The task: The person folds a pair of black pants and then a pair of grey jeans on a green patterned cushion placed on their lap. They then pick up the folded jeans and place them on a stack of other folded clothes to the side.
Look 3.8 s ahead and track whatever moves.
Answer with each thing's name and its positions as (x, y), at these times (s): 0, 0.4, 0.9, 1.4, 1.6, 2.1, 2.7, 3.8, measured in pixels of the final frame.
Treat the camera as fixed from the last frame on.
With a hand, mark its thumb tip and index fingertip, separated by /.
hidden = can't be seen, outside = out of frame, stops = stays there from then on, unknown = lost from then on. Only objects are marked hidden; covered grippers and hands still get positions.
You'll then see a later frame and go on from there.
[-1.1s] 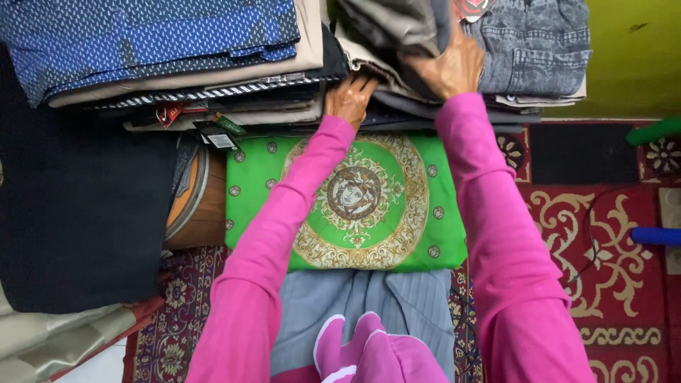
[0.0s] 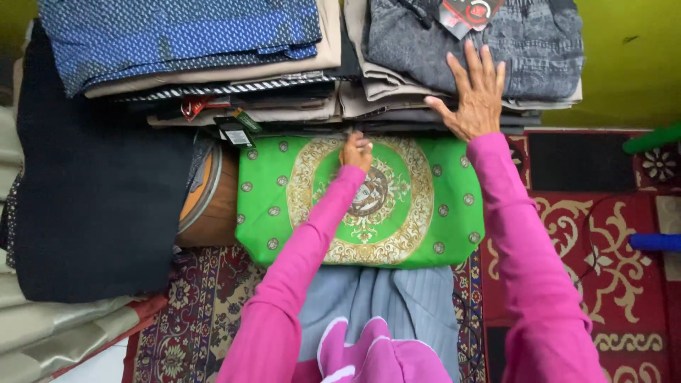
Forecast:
folded blue patterned trousers: (179, 35) (179, 35) (179, 35) (179, 35) (179, 35) outside outside (501, 24)
left hand: (367, 150)/(363, 134) (418, 100)/(429, 82) (425, 87)/(408, 47) (385, 124)/(387, 95) (259, 69)/(272, 59) (226, 31)/outside (252, 46)/outside (346, 28)/(342, 10)
right hand: (424, 99)/(448, 53) (414, 116)/(432, 55) (470, 83)/(493, 49) (475, 70)/(496, 41) (461, 26)/(479, 0) outside outside outside

